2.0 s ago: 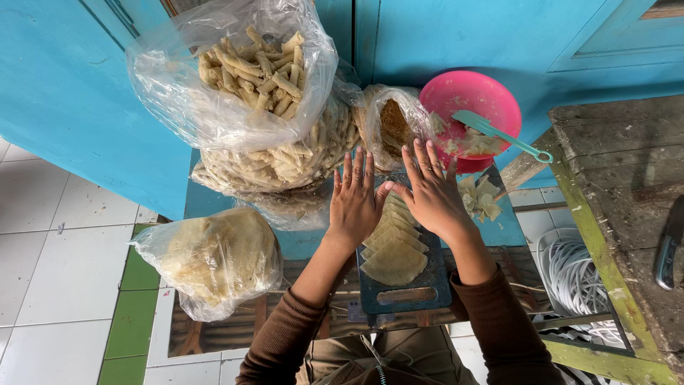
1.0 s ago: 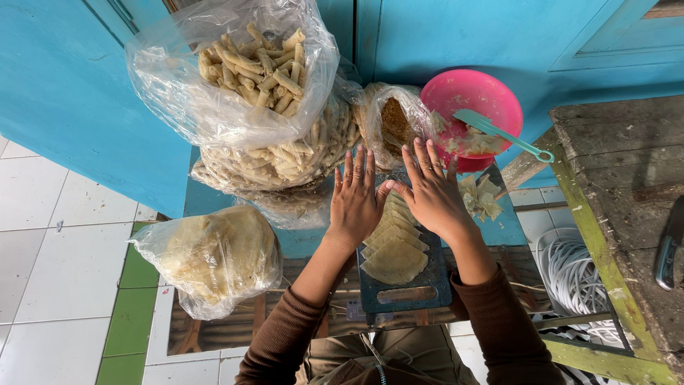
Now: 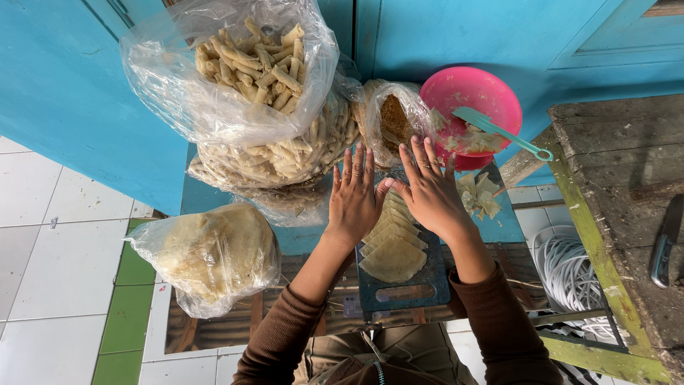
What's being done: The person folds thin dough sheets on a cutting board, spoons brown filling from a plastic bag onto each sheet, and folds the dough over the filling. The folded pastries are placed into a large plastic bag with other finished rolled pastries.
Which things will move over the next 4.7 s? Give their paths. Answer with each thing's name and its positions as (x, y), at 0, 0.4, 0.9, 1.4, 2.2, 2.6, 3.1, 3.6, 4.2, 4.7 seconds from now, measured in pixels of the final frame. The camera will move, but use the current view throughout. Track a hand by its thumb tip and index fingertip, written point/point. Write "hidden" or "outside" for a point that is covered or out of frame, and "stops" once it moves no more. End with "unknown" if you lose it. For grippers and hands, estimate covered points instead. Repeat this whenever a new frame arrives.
teal plastic spatula: (498, 130) (498, 130) (496, 128) (502, 113) (509, 136) (505, 138) (506, 142) (514, 142) (489, 152) (494, 146)
pink plastic bowl: (470, 112) (470, 112) (470, 112) (470, 112) (465, 108) (448, 115) (449, 113) (449, 113) (449, 113) (454, 110)
left hand: (389, 182)/(367, 150) (389, 183)/(368, 150) (392, 185)/(368, 148) (393, 186)/(367, 150) (399, 188)/(375, 151) (398, 189)/(374, 153) (400, 191)/(378, 155) (391, 197)/(369, 167) (433, 147)/(435, 156) (434, 141)/(436, 148)
right hand: (391, 183)/(403, 146) (390, 182)/(401, 145) (498, 128)/(517, 109) (521, 104)/(513, 119) (530, 134)/(515, 132) (524, 137)/(516, 135) (518, 141)/(515, 134) (528, 147)/(523, 144) (502, 159)/(495, 149) (510, 156)/(501, 139)

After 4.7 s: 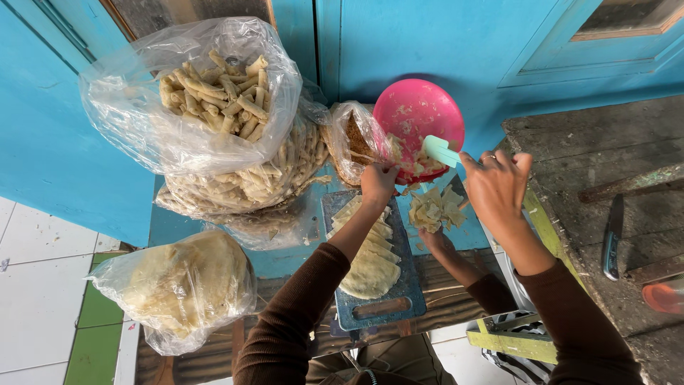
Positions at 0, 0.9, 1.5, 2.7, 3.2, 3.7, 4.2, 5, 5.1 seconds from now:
teal plastic spatula: (457, 159) (465, 151) (419, 249) (437, 235) (413, 250) (409, 224) (407, 207) (410, 197) (407, 203)
left hand: (402, 157)/(405, 164) (405, 153)/(410, 166) (365, 264)/(350, 212) (373, 269)/(356, 212) (375, 269)/(345, 210) (377, 269)/(347, 211) (377, 269)/(347, 213) stops
right hand: (473, 168)/(463, 153) (479, 154)/(478, 146) (441, 254)/(435, 243) (468, 248)/(459, 236) (439, 255)/(429, 243) (432, 230)/(420, 219) (427, 210)/(416, 200) (427, 198)/(421, 191) (424, 203)/(419, 197)

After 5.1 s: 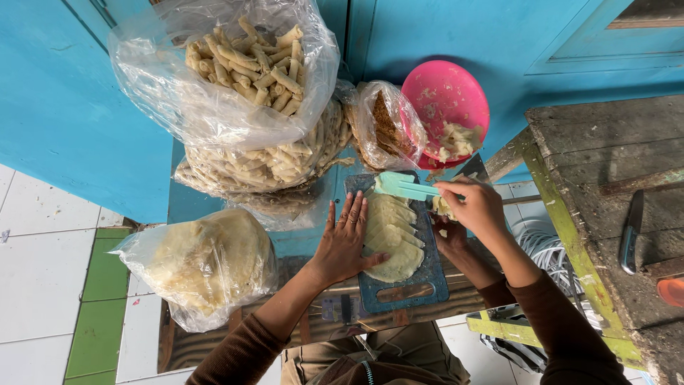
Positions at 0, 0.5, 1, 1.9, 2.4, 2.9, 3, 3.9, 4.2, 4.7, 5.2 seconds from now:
teal plastic spatula: (423, 189) (434, 186) (423, 190) (477, 162) (444, 129) stops
small clear plastic spoon: hidden hidden hidden hidden hidden (396, 153) (395, 150) (402, 149) (405, 149) (402, 150) (421, 159)
left hand: (389, 258)/(360, 201) (388, 257)/(360, 202) (388, 258)/(360, 202) (387, 258)/(359, 201) (373, 249)/(363, 242) (378, 262)/(363, 252) (378, 265)/(364, 254) (378, 263)/(370, 252) (378, 265)/(371, 251) (377, 263)/(371, 249) (384, 264)/(376, 245)
right hand: (442, 190)/(436, 184) (457, 189)/(451, 183) (452, 198)/(439, 187) (502, 182)/(496, 169) (455, 122)/(457, 109) (402, 165)/(407, 156) (407, 164)/(411, 157) (415, 153)/(414, 147) (417, 152)/(415, 145) (413, 151)/(410, 146) (444, 168)/(440, 162)

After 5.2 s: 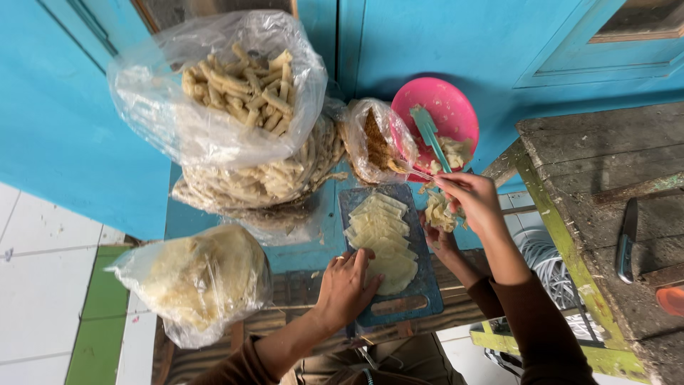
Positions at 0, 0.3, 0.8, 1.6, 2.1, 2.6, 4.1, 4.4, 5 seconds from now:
small clear plastic spoon: (415, 172) (424, 242) (412, 269) (411, 157) hidden hidden hidden hidden hidden
thin dough sheet for a rolled pastry: (392, 273) (392, 273) (392, 273) (392, 273) (394, 272) (392, 270) (384, 259) stops
left hand: (380, 277)/(372, 258) (391, 286)/(370, 255) (393, 290)/(372, 255) (382, 290)/(371, 261) (381, 301)/(374, 266) (374, 296)/(378, 287) (380, 267)/(368, 264) (378, 277)/(377, 269) (381, 267)/(375, 262)
right hand: (437, 180)/(434, 175) (457, 254)/(452, 247) (442, 281)/(437, 268) (435, 167)/(436, 159) (413, 279)/(427, 268) (404, 281)/(416, 272) (391, 267)/(404, 263) (393, 276)/(393, 268) (392, 267)/(394, 259)

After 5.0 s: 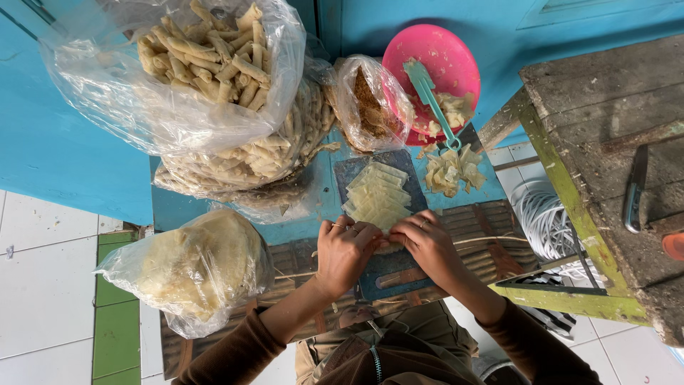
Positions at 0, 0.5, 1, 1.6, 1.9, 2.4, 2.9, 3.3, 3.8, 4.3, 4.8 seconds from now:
small clear plastic spoon: hidden hidden hidden hidden hidden (389, 131) (395, 130) (413, 219) (404, 232) (416, 176) hidden
thin dough sheet for a rolled pastry: (386, 234) (382, 221) (438, 206) (244, 24) hidden hidden hidden hidden hidden hidden hidden
left hand: (382, 238)/(376, 234) (381, 234)/(365, 220) (375, 233)/(364, 225) (381, 232)/(373, 223) (380, 234)/(372, 221) (378, 235)/(369, 222) (379, 236)/(369, 219) (391, 242)/(368, 216) (395, 248)/(367, 213) (386, 231)/(368, 214) (386, 243)/(373, 219)
right hand: (393, 236)/(395, 229) (409, 231)/(389, 217) (453, 210)/(445, 195) (276, 39)/(279, 23) (371, 80)/(376, 79) (401, 139)/(401, 132) (410, 141)/(407, 133) (441, 234)/(433, 225) (439, 243)/(431, 234) (438, 192)/(434, 181) (411, 214)/(427, 209)

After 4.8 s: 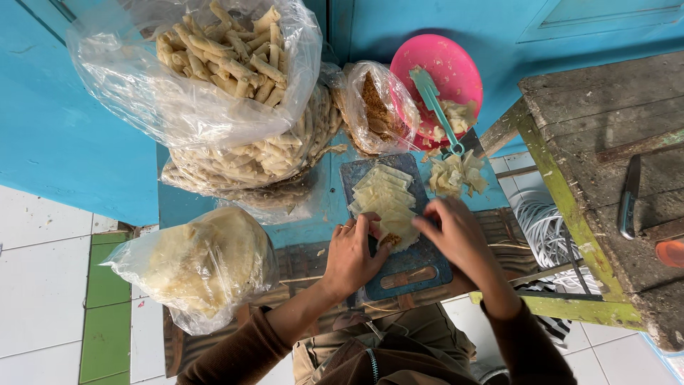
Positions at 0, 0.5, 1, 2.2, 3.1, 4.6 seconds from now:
thin dough sheet for a rolled pastry: (397, 232) (394, 233) (387, 233) (387, 229) (387, 232) (411, 172)
left hand: (388, 246)/(376, 221) (380, 255)/(382, 247) (381, 240)/(379, 237) (390, 238)/(378, 229) (383, 238)/(378, 231) (385, 226)/(373, 221)
right hand: (413, 218)/(429, 213) (403, 238)/(413, 224) (393, 252)/(395, 239) (399, 229)/(401, 225) (397, 240)/(397, 230) (427, 175)/(423, 163)

